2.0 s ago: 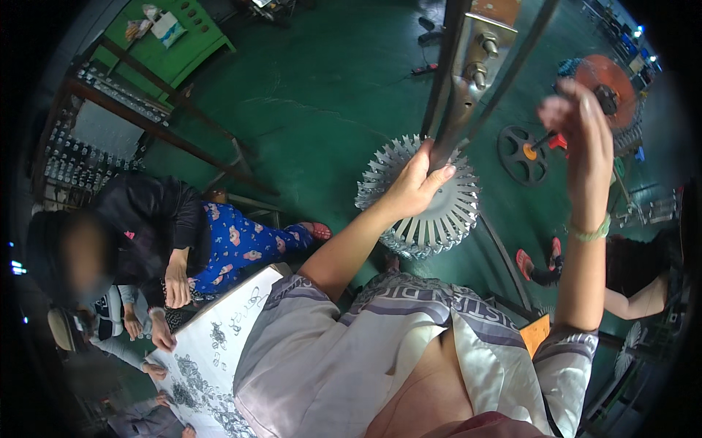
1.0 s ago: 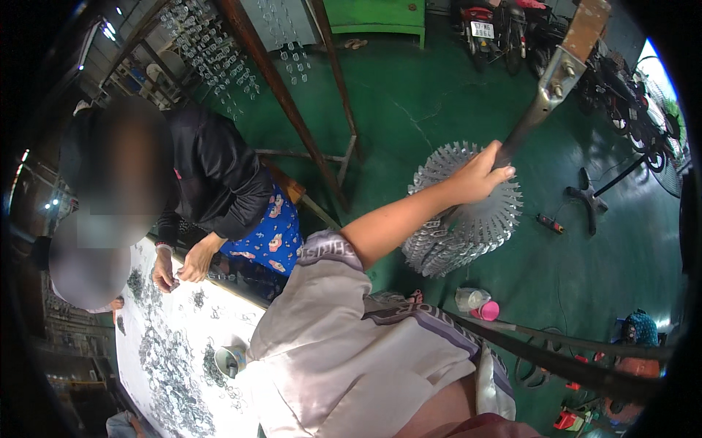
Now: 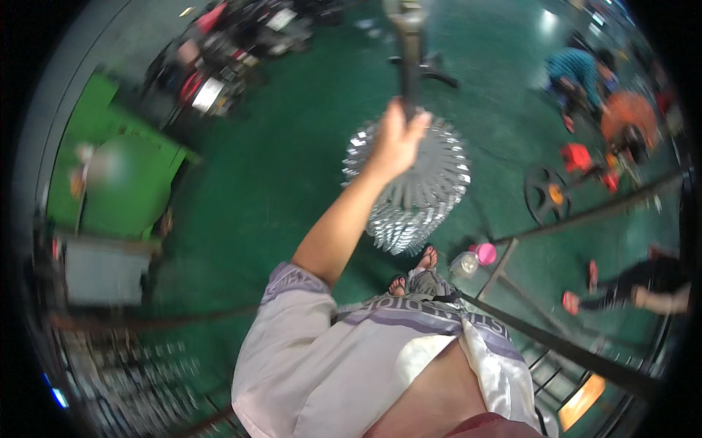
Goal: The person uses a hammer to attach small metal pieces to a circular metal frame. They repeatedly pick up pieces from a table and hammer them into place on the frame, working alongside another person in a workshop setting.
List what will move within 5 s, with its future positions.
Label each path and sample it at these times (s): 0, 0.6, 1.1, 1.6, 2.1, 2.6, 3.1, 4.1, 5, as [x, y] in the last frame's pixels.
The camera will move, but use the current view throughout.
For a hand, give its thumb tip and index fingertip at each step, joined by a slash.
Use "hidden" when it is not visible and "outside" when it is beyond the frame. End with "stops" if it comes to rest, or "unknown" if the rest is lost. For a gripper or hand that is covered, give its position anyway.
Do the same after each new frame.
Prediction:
round spoked rack full of metal buckles: [410, 181] [460, 135] [523, 143] [557, 171] [578, 199] [595, 239] [616, 259] hidden hidden
left hand: [423, 116]/[418, 111] [503, 71]/[498, 71] [579, 88]/[575, 86] [618, 124]/[617, 123] [643, 159]/[639, 160] [668, 199]/[668, 202] [680, 222]/[680, 221] [621, 235]/[624, 238] [624, 247]/[623, 245]
right hand: [475, 233]/[481, 237] [514, 259]/[513, 269] [497, 271]/[490, 284] [481, 274]/[470, 284] [450, 254]/[436, 261] [518, 232]/[507, 241] [497, 224]/[485, 231] [533, 258]/[523, 260] unknown

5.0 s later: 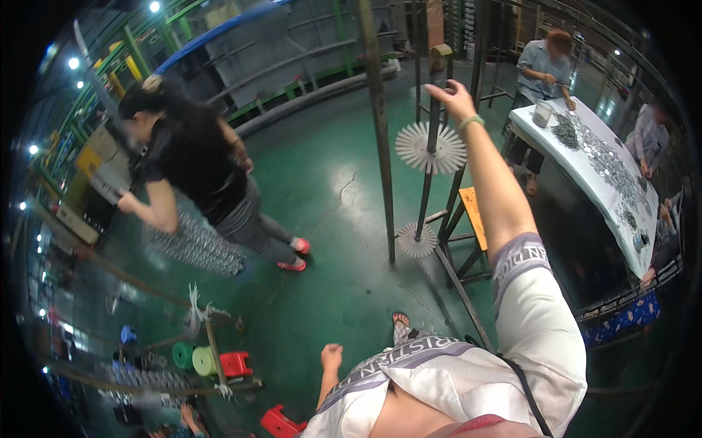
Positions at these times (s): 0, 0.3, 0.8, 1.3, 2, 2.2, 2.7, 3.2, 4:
rod rack with two grey spoked discs: [430, 159] [431, 155] [416, 168] [318, 200] [310, 139] [331, 117] [361, 85] [364, 49] [376, 31]
left hand: [340, 348]/[337, 349] [325, 354]/[325, 356] [308, 322]/[308, 323] [292, 305]/[293, 307] [282, 279]/[282, 281] [282, 256]/[281, 258] [295, 192]/[294, 194] [338, 91]/[337, 93] [354, 63]/[353, 65]
right hand: [427, 88]/[446, 82] [427, 84]/[436, 93] [451, 96]/[460, 106] [359, 147]/[366, 160] [325, 101]/[329, 108] [351, 87]/[353, 94] [391, 67]/[390, 72] [387, 37]/[385, 41] [392, 26]/[390, 28]

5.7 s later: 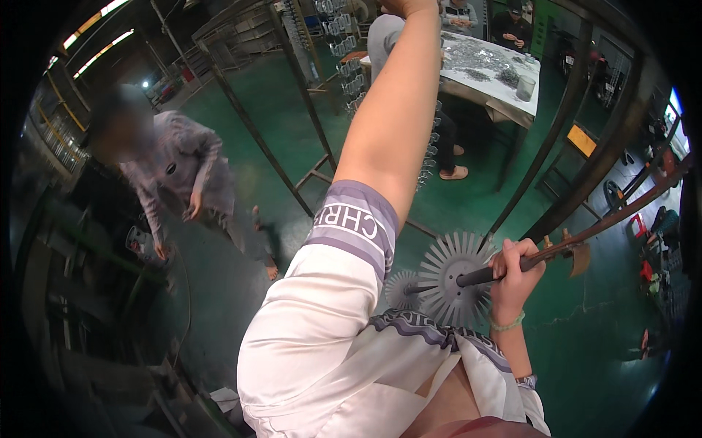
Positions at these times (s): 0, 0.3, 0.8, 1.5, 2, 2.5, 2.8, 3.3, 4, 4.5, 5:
rod rack with two grey spoked discs: [457, 280] [463, 279] [454, 280] [447, 273] [456, 270] [462, 272] [466, 273] [479, 274] [460, 266] [455, 257] [459, 260]
wire string of metal buckles: hidden hidden [404, 144] [395, 253] [415, 272] [414, 272] [412, 272] [407, 273] [410, 261] [405, 249] [402, 252]
left hand: outside outside [386, 17]/[384, 15] [410, 232]/[411, 225] [432, 264]/[434, 256] [437, 265]/[440, 258] [437, 266]/[440, 259] [440, 269]/[445, 262] [423, 252]/[430, 240] [405, 81]/[403, 71] outside
right hand: [508, 240]/[511, 261] [510, 237]/[512, 257] [506, 234]/[508, 254] [513, 231]/[513, 254] [523, 231]/[524, 252] [534, 223]/[534, 244] [540, 218]/[538, 233] [555, 210]/[560, 235] [538, 207]/[537, 226] [530, 205]/[533, 230] [527, 209]/[529, 235]

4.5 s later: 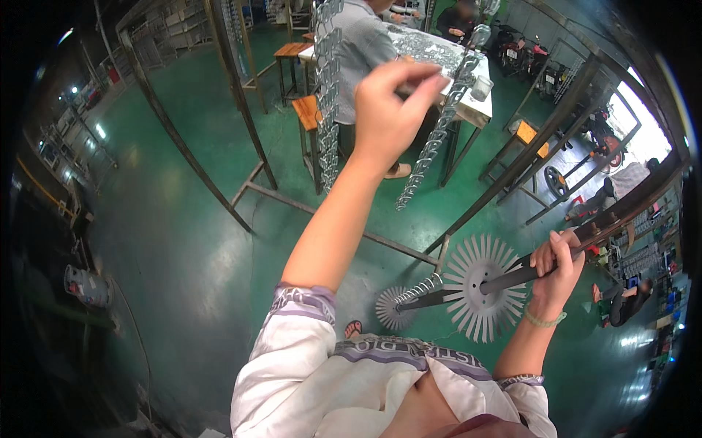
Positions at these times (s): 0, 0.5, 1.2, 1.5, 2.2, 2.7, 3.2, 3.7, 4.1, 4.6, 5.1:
rod rack with two grey spoked discs: [480, 288] [490, 293] [494, 296] [494, 295] [483, 283] [482, 276] [486, 273] [492, 274] [491, 275] [490, 272] [486, 270]
wire string of metal buckles: [419, 288] [426, 296] [444, 301] [439, 302] [425, 291] [426, 277] [419, 275] [437, 266] [433, 268] [429, 269] [427, 267]
wire string of metal buckles: hidden hidden hidden [409, 168] [404, 266] [410, 278] [414, 267] [434, 259] [429, 261] stops
wire string of metal buckles: hidden hidden hidden hidden hidden hidden hidden hidden hidden [438, 139] [415, 241]
left hand: [437, 86]/[432, 73] outside outside [449, 27]/[441, 26] [422, 248]/[426, 238] [430, 274]/[436, 266] [464, 124]/[463, 113] outside outside [505, 20]/[501, 19] [442, 228]/[446, 219]
right hand: [556, 231]/[557, 253] [554, 235]/[554, 258] [549, 232]/[551, 254] [552, 233]/[554, 255] [556, 230]/[558, 251] [559, 228]/[562, 250] [560, 227]/[563, 249] [565, 231]/[565, 252] [564, 230]/[564, 252] [565, 229]/[566, 253] [570, 234]/[571, 254]

